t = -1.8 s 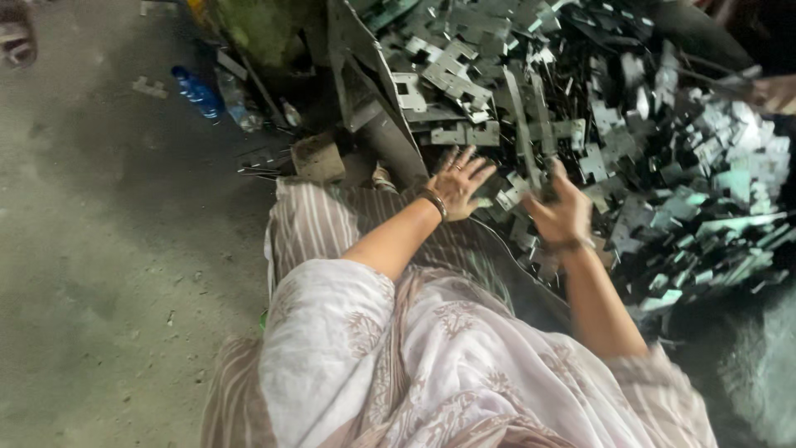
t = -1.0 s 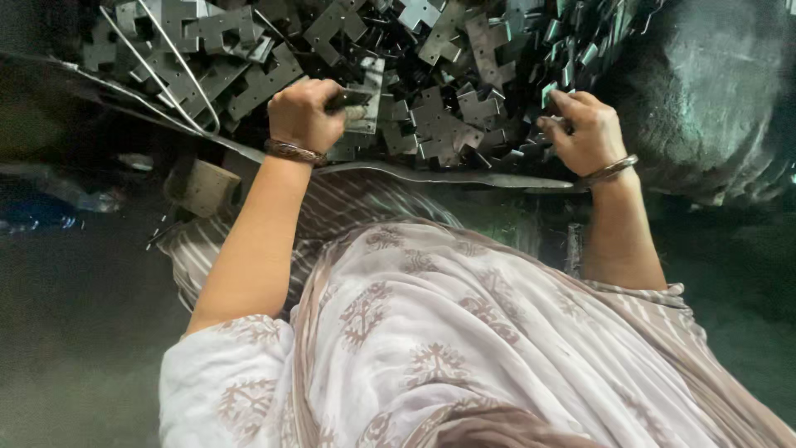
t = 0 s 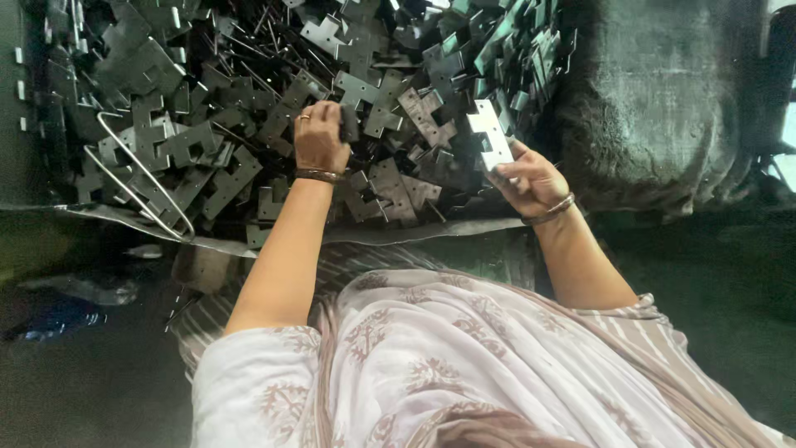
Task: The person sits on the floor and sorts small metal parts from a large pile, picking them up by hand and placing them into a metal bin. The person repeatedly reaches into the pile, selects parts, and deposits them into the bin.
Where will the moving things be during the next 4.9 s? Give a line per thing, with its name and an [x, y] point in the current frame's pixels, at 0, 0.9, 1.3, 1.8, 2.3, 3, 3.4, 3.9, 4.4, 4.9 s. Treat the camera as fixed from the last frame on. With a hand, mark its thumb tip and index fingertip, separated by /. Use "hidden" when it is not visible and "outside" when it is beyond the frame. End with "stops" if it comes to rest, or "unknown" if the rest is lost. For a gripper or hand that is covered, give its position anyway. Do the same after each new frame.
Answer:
notched steel hinge plate: [490, 134] [652, 70] [635, 78] [635, 78] hidden hidden hidden hidden hidden hidden
notched steel hinge plate: hidden [321, 156] [315, 153] [247, 122] [278, 99] hidden hidden hidden hidden hidden
notched steel hinge plate: hidden hidden hidden [393, 183] [451, 153] [589, 49] [596, 98] stops
notched steel hinge plate: hidden hidden hidden hidden hidden hidden hidden [326, 113] [285, 119] [354, 185]
notched steel hinge plate: hidden hidden hidden hidden hidden hidden hidden [407, 99] [424, 115] [383, 134]
left hand: [346, 112]/[342, 109] [319, 204]/[324, 168] [312, 155]/[314, 147] [248, 98]/[265, 90] [297, 100]/[299, 101] [346, 170]/[321, 158] [351, 161]/[331, 156] [356, 136]/[322, 121] [301, 112]/[282, 92] [347, 170]/[361, 156]
right hand: [502, 167]/[494, 134] [649, 77]/[659, 52] [460, 146]/[458, 122] [429, 174]/[417, 155] [498, 115]/[488, 104] [602, 65]/[623, 23] [537, 77]/[540, 45] [411, 124]/[422, 80] [417, 131]/[425, 100] [414, 157]/[399, 122]

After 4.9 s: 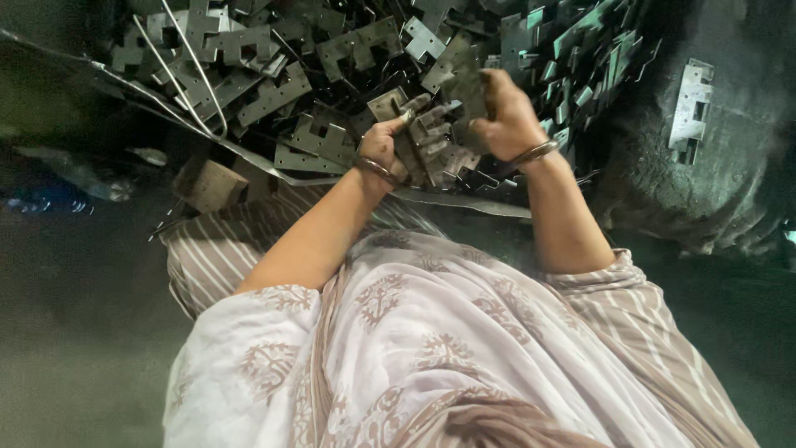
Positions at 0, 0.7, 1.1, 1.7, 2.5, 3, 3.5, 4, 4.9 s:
notched steel hinge plate: [466, 87] [603, 66] [646, 74] [712, 86] hidden hidden hidden hidden hidden
notched steel hinge plate: hidden hidden [379, 76] [364, 69] hidden hidden hidden hidden hidden
notched steel hinge plate: hidden hidden hidden hidden [367, 105] [375, 122] [362, 96] [468, 125] [433, 134]
notched steel hinge plate: hidden hidden hidden hidden [454, 140] [531, 119] [507, 124] [483, 112] [491, 87]
left hand: [407, 117]/[425, 107] [398, 155]/[401, 138] [384, 136]/[385, 122] [388, 93]/[389, 69] [382, 115]/[383, 113] [363, 123]/[373, 115] [367, 71]/[375, 63] [473, 118]/[477, 100] [411, 110]/[439, 93]
right hand: [480, 123]/[477, 83] [605, 98]/[618, 64] [703, 93]/[740, 45] [453, 145]/[445, 112] [468, 148]/[467, 133] [539, 127]/[541, 118] [507, 141]/[517, 99] [499, 148]/[504, 103] [511, 112]/[510, 81]

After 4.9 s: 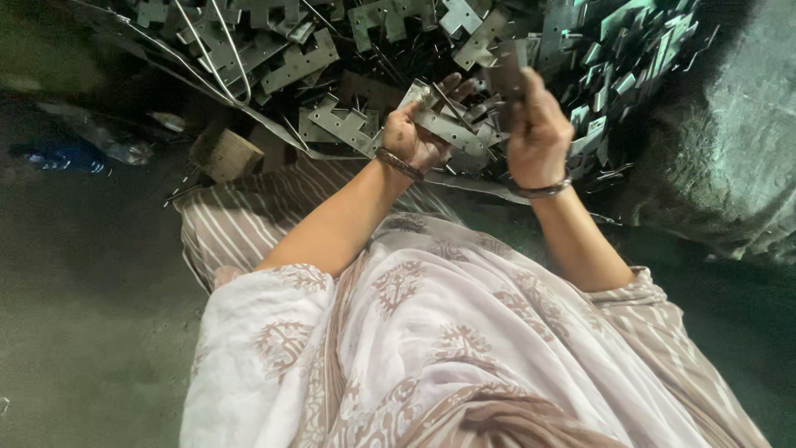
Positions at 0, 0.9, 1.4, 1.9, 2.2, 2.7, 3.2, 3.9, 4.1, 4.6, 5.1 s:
notched steel hinge plate: [445, 122] [438, 143] [434, 147] hidden hidden hidden hidden hidden hidden hidden hidden
notched steel hinge plate: [507, 75] [499, 60] [439, 124] [763, 86] hidden hidden hidden hidden hidden hidden hidden
notched steel hinge plate: [345, 124] [345, 124] [345, 124] [361, 132] [350, 131] [327, 44] hidden hidden hidden hidden hidden
notched steel hinge plate: hidden hidden hidden hidden hidden [486, 115] [526, 132] [517, 140] [515, 136] [526, 117] [496, 118]
notched steel hinge plate: hidden hidden hidden hidden hidden hidden hidden [336, 51] [357, 66] [342, 91] hidden
left hand: [424, 96]/[454, 80] [406, 95]/[432, 99] [416, 91]/[446, 115] [356, 161]/[362, 127] [347, 141]/[358, 134] [327, 86]/[325, 47] [373, 80]/[377, 71] [375, 92]/[384, 84] [394, 88]/[394, 86] [340, 65]/[358, 73] [450, 158]/[439, 130]
right hand: [526, 102]/[527, 68] [496, 86]/[500, 66] [473, 172]/[457, 126] [745, 90]/outside [724, 113]/[760, 70] [495, 134]/[489, 121] [546, 141]/[542, 122] [520, 144]/[514, 130] [525, 139]/[520, 124] [525, 114]/[539, 68] [523, 141]/[518, 107]

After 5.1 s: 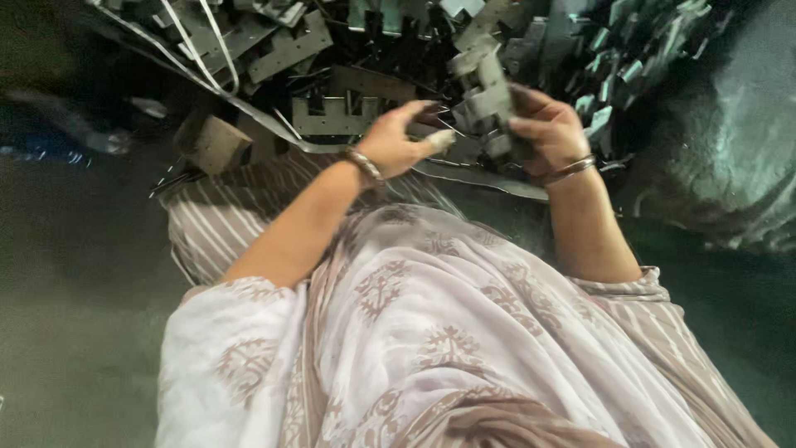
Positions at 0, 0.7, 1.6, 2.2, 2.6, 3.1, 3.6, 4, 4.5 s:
notched steel hinge plate: [488, 100] [728, 98] [728, 98] [728, 98] hidden hidden hidden hidden hidden
notched steel hinge plate: [336, 117] [357, 94] [345, 103] [293, 75] [359, 106] hidden hidden hidden hidden
notched steel hinge plate: hidden hidden [472, 80] [468, 68] [502, 58] [500, 66] [725, 76] [735, 103] [735, 103]
brownish hinge plate: [362, 82] [362, 82] [362, 82] [362, 82] [362, 82] [362, 82] [350, 73] [341, 67] [349, 90]
left hand: [441, 143]/[429, 114] [364, 97]/[343, 74] [352, 105]/[352, 105] [302, 59]/[312, 62] [378, 93]/[391, 69] [439, 109]/[427, 59] [360, 71]/[363, 57] [345, 29]/[347, 29] [329, 76]/[351, 83]
right hand: [517, 124]/[512, 87] [500, 102]/[487, 80] [451, 114]/[450, 109] [476, 66]/[469, 57] [492, 76]/[483, 56] [529, 91]/[519, 49] [739, 103]/[772, 69] [452, 155]/[444, 118] [470, 141]/[463, 128]

